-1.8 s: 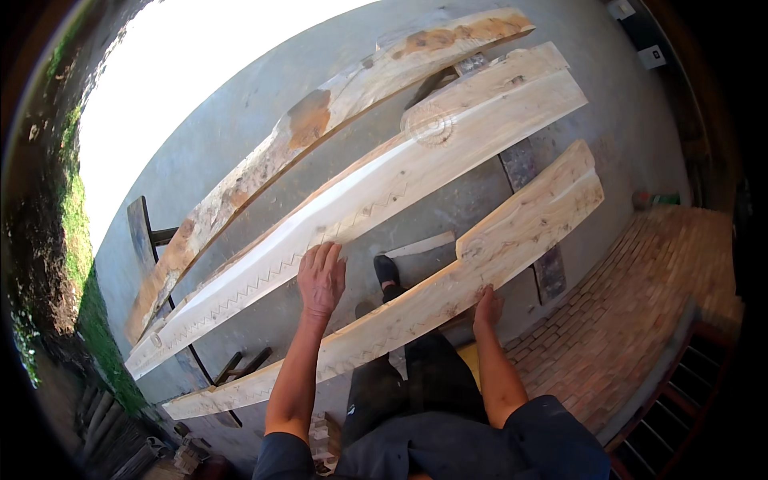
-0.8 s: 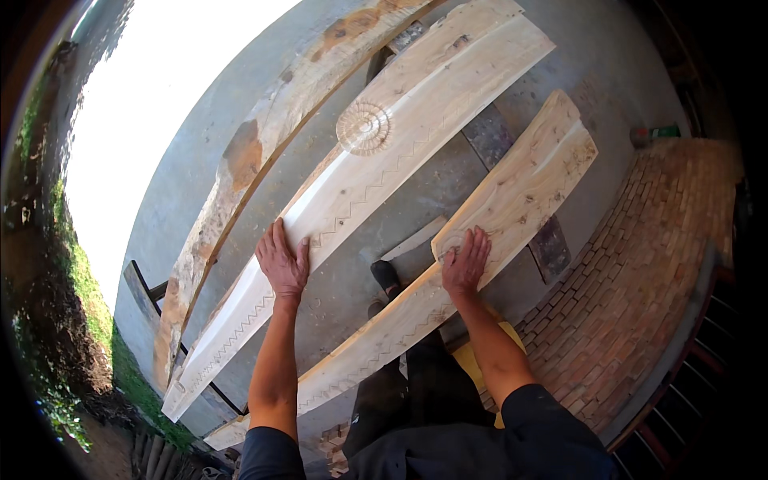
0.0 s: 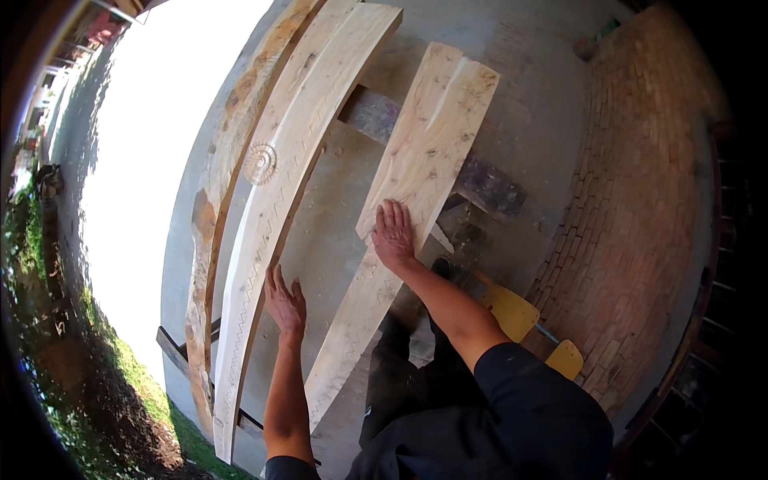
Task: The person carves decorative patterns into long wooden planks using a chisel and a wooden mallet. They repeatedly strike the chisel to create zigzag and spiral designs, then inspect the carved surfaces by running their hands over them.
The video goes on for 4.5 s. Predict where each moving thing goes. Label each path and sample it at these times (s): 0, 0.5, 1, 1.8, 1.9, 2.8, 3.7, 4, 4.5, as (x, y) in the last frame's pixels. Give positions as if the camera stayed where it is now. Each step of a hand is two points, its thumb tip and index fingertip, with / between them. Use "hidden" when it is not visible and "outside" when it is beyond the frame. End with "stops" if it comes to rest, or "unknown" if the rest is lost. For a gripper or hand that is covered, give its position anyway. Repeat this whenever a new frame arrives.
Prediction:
small metal chisel: hidden hidden hidden (705, 270) (705, 272) (634, 270) (499, 221) (458, 243) (425, 238)
wooden mallet: hidden (689, 349) (689, 349) (689, 349) (689, 349) (689, 349) (684, 333) (680, 330) (693, 323)
left hand: (295, 284)/(277, 269) (378, 336)/(374, 329) (379, 272)/(377, 271) (368, 282)/(366, 282) (372, 282)/(368, 281) (582, 271)/(584, 262) (499, 235)/(494, 237) (458, 255)/(456, 259) (437, 259)/(433, 261)
right hand: (374, 234)/(380, 213) (592, 283)/(591, 284) (697, 282)/(700, 282) (705, 266)/(701, 270) (703, 266)/(699, 270) (635, 273)/(627, 281) (679, 332)/(682, 340) (671, 336)/(679, 338) (687, 333)/(690, 334)

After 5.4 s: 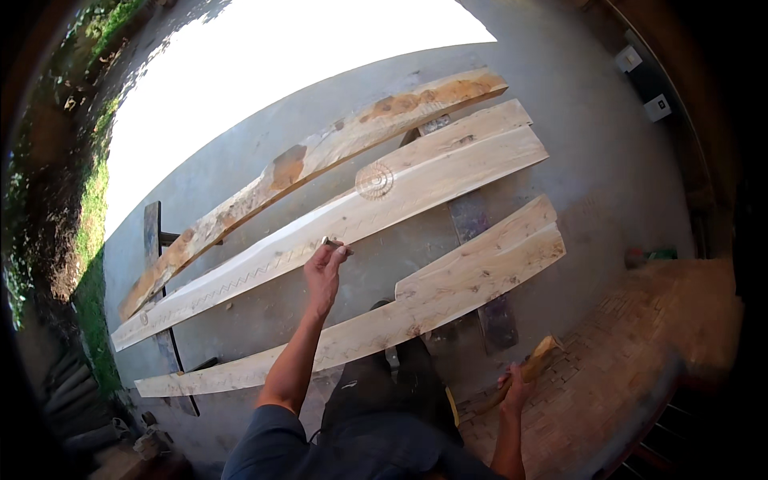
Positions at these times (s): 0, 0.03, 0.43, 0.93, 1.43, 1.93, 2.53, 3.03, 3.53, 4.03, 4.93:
small metal chisel: (335, 244) (339, 237) (364, 176) (368, 176) (371, 176) (366, 174) (375, 173) (363, 173) (376, 177) (361, 173) (356, 173)
wooden mallet: (528, 370) (517, 357) (430, 296) (415, 181) (393, 168) (399, 159) (418, 149) (403, 161) (404, 161) (392, 164) (399, 153)
left hand: (343, 247)/(346, 248) (346, 237)/(349, 238) (366, 178)/(365, 178) (371, 180)/(369, 177) (373, 181)/(373, 177) (369, 179)/(368, 176) (375, 180)/(374, 174) (368, 179)/(368, 176) (375, 184)/(375, 177) (365, 178)/(364, 176) (364, 176)/(365, 175)
right hand: (514, 365)/(515, 366) (501, 357)/(503, 358) (419, 324)/(430, 319) (422, 208)/(435, 189) (419, 183)/(419, 170) (419, 181)/(426, 165) (414, 174)/(422, 160) (423, 186)/(430, 171) (416, 186)/(423, 170) (420, 189)/(423, 172) (425, 180)/(429, 165)

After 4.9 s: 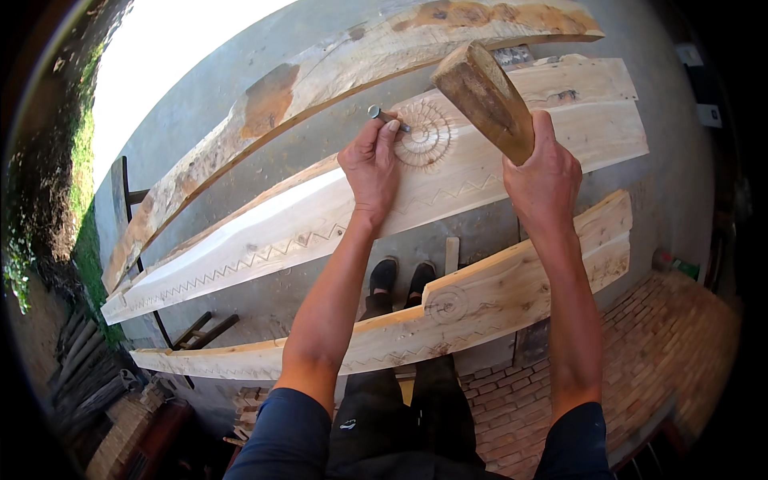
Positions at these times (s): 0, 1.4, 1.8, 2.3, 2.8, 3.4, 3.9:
small metal chisel: (384, 116) (403, 125) (408, 127) (331, 233) (308, 438) (284, 411) (300, 449)
wooden mallet: (491, 106) (469, 93) (465, 123) (465, 368) (519, 344) (493, 330) (470, 317)
left hand: (398, 124)/(399, 122) (404, 134)/(404, 127) (406, 137)/(406, 129) (340, 241)/(345, 244) (306, 432)/(312, 435) (288, 411)/(292, 412) (303, 444)/(305, 446)
right hand: (508, 153)/(524, 131) (491, 141)/(510, 115) (495, 163)/(509, 147) (464, 387)/(479, 373) (520, 366)/(530, 352) (482, 364)/(496, 351) (476, 338)/(488, 327)

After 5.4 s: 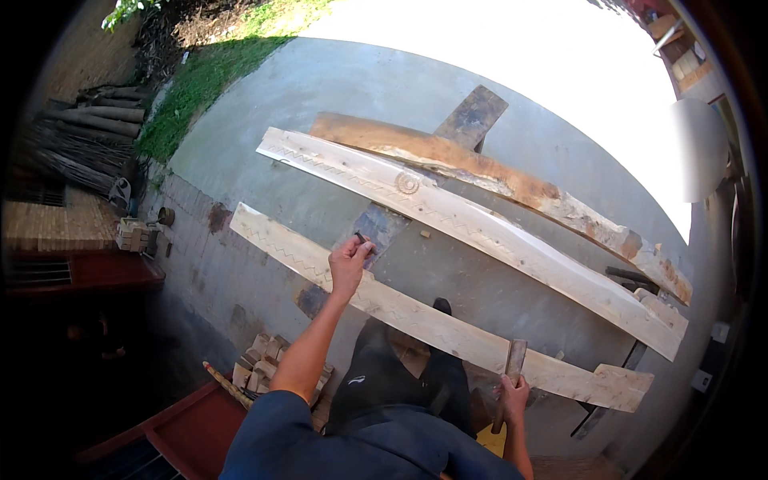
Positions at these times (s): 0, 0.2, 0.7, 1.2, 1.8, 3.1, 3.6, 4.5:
small metal chisel: (362, 240) (395, 174) (406, 173) (415, 179) (408, 176) (404, 170) (416, 173) (419, 177)
wooden mallet: (512, 374) (493, 364) (468, 219) (463, 169) (440, 172) (442, 168) (455, 162) (462, 169)
left hand: (368, 244)/(370, 240) (396, 182)/(398, 178) (408, 179)/(408, 173) (410, 184)/(411, 178) (406, 180)/(406, 175) (406, 176)/(406, 172) (412, 179)/(410, 174) (414, 182)/(414, 176)
right hand: (503, 375)/(505, 380) (479, 370)/(485, 373) (455, 239)/(472, 231) (449, 196)/(459, 180) (457, 201)/(460, 184) (457, 196)/(463, 181) (449, 186)/(460, 177) (454, 191)/(469, 181)

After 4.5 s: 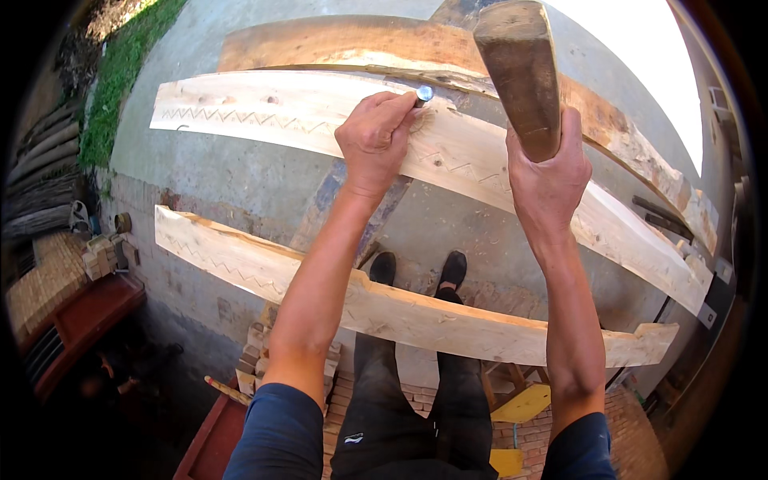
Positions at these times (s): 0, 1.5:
wooden mallet: (524, 82) (462, 119)
right hand: (508, 126)/(543, 108) (508, 161)/(516, 133)

